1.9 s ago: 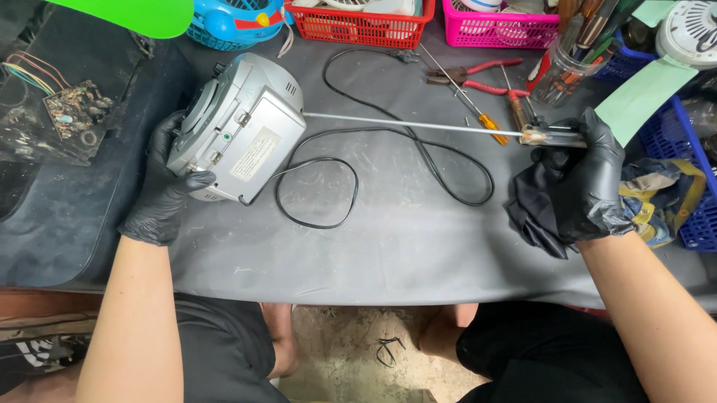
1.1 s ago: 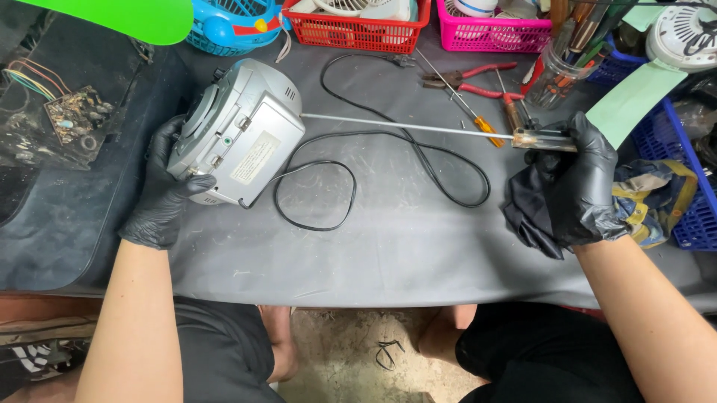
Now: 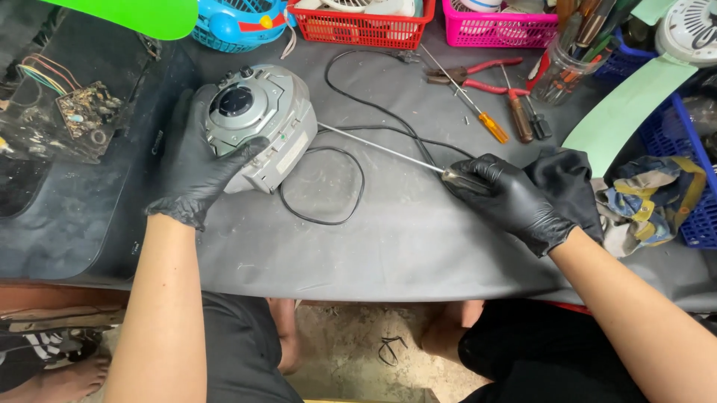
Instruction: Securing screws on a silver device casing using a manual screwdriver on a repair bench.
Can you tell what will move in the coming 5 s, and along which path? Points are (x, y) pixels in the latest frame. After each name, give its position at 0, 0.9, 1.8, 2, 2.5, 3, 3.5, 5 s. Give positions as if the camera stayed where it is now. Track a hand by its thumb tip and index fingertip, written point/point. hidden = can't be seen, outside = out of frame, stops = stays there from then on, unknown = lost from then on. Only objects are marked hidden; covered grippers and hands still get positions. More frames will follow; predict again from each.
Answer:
left hand: (265, 144)/(221, 93) (270, 148)/(232, 94) (272, 173)/(222, 88) stops
right hand: (451, 183)/(451, 169) (450, 165)/(447, 171) (439, 173)/(442, 163) (443, 184)/(444, 168) (439, 167)/(439, 168) (445, 179)/(449, 161) (440, 169)/(442, 168) (432, 172)/(433, 170)

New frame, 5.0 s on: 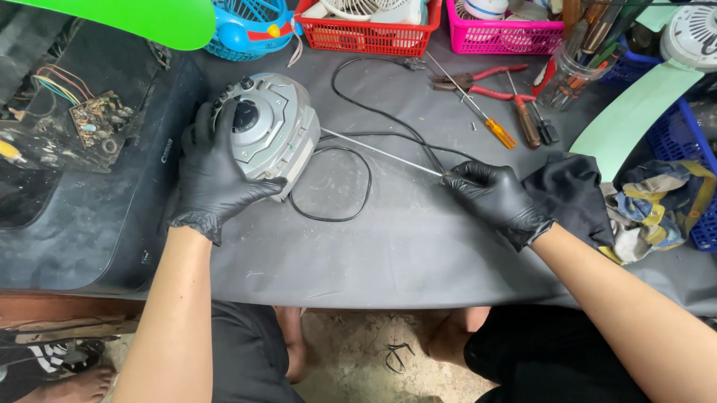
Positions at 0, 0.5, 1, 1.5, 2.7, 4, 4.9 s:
silver portable radio: (267, 133) (264, 134) (264, 134) (265, 134) (266, 135) (264, 140) (307, 167)
long clear-handled screwdriver: (414, 166) (416, 159) (418, 161) (414, 161) (414, 166) (437, 147) (452, 159)
left hand: (284, 182)/(231, 102) (285, 183)/(229, 104) (285, 183)/(229, 104) (284, 186)/(229, 105) (279, 188)/(231, 107) (269, 166)/(206, 112) (271, 199)/(272, 131)
right hand: (443, 177)/(443, 175) (452, 177)/(453, 164) (453, 176)/(452, 172) (444, 183)/(443, 170) (445, 185)/(449, 177) (484, 177)/(480, 150) (357, 189)/(381, 130)

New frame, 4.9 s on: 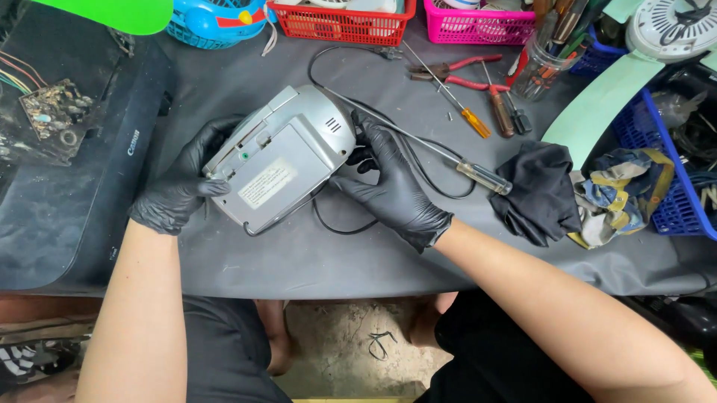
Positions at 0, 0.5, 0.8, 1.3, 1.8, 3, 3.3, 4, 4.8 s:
silver portable radio: (280, 157) (288, 146) (289, 143) (261, 117) (249, 116) (277, 120) (283, 121) (283, 119) (257, 111)
black power cord: (398, 129) (398, 129) (398, 129) (353, 132) (362, 129) (344, 117) (348, 124) (334, 115) (334, 115)
left hand: (243, 189)/(244, 119) (265, 176)/(248, 120) (279, 166)/(252, 105) (262, 148)/(198, 90) (250, 140)/(197, 91) (299, 161)/(240, 88) (310, 162)/(262, 98) (300, 154)/(259, 92) (248, 125)/(200, 83)
right hand: (331, 178)/(354, 119) (345, 163)/(352, 118) (312, 195)/(332, 136) (338, 166)/(316, 143) (375, 146)/(378, 109) (336, 149)/(333, 154) (340, 161)/(333, 161) (453, 119)/(448, 112) (451, 114)/(455, 116)

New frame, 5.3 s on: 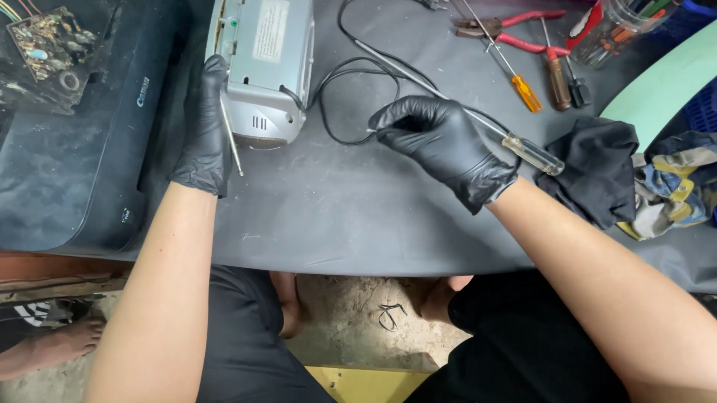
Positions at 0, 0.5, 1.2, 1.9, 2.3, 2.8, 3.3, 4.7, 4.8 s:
silver portable radio: (263, 62) (298, 70) (308, 70) (275, 59) (274, 55) (265, 44) stops
long clear-handled screwdriver: (434, 91) (434, 91) (434, 91) (434, 91) (434, 91) (434, 91) (434, 91) (458, 121) (458, 119)
small metal screw: (372, 131) (339, 144) (339, 150) (403, 111) (419, 135) (405, 155) (389, 159) (293, 120) (295, 111)
left hand: (219, 69)/(222, 54) (265, 90)/(242, 46) (283, 90)/(243, 45) (242, 69)/(223, 54) (261, 81)/(234, 56) (371, 163)/(378, 153) (378, 168)/(384, 161) (282, 109)/(290, 99) (284, 110)/(292, 99)
right hand: (376, 135)/(378, 124) (346, 151)/(350, 139) (348, 149)/(350, 141) (401, 116)/(412, 96) (416, 136)/(428, 116) (401, 152)/(410, 139) (386, 177)/(387, 154) (515, 123)/(530, 129) (520, 122)/(532, 131)

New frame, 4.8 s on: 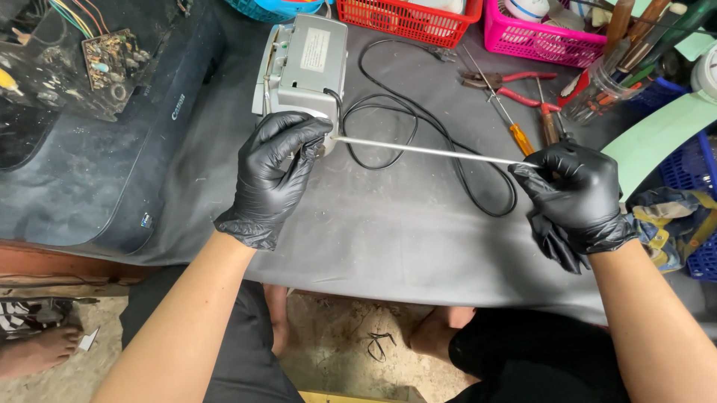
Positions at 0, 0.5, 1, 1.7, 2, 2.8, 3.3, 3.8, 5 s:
silver portable radio: (303, 76) (303, 76) (303, 76) (303, 76) (303, 76) (303, 76) (303, 76) (303, 76) (316, 84)
long clear-handled screwdriver: (465, 157) (467, 156) (469, 158) (476, 155) (477, 155) (475, 159) (475, 157) (474, 157) (486, 161)
small metal screw: (332, 138) (335, 136) (334, 140) (338, 142) (337, 142) (338, 144) (336, 141) (336, 140) (347, 140)
left hand: (317, 135)/(326, 126) (324, 137)/(332, 128) (324, 140)/(334, 132) (325, 142)/(337, 132) (322, 143)/(336, 133) (323, 142)/(336, 129) (321, 141)/(332, 126) (322, 142)/(333, 126) (332, 149)/(280, 77)
right hand: (520, 164)/(530, 173) (513, 164)/(527, 172) (515, 164)/(529, 173) (523, 156)/(539, 163) (529, 154)/(547, 152) (514, 160)/(529, 163) (520, 160)/(532, 163) (521, 160)/(532, 162) (527, 164)/(541, 166)

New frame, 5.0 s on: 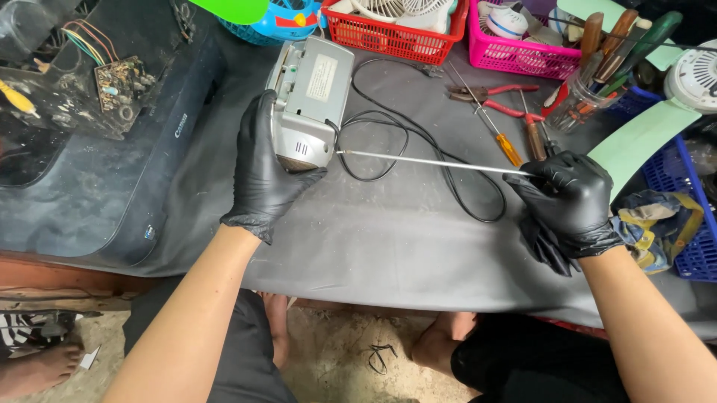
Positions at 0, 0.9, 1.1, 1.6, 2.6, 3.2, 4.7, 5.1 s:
left hand: (325, 161)/(274, 96) (334, 165)/(277, 97) (331, 164)/(272, 95) (335, 163)/(276, 97) (322, 146)/(320, 133) (323, 141)/(332, 145) (317, 146)/(336, 145) (314, 144)/(334, 143)
right hand: (511, 170)/(524, 171) (508, 170)/(522, 170) (505, 170)/(522, 174) (504, 169)/(520, 171) (499, 168)/(514, 173) (496, 169)/(513, 171) (500, 170)/(517, 168) (503, 168)/(517, 168)

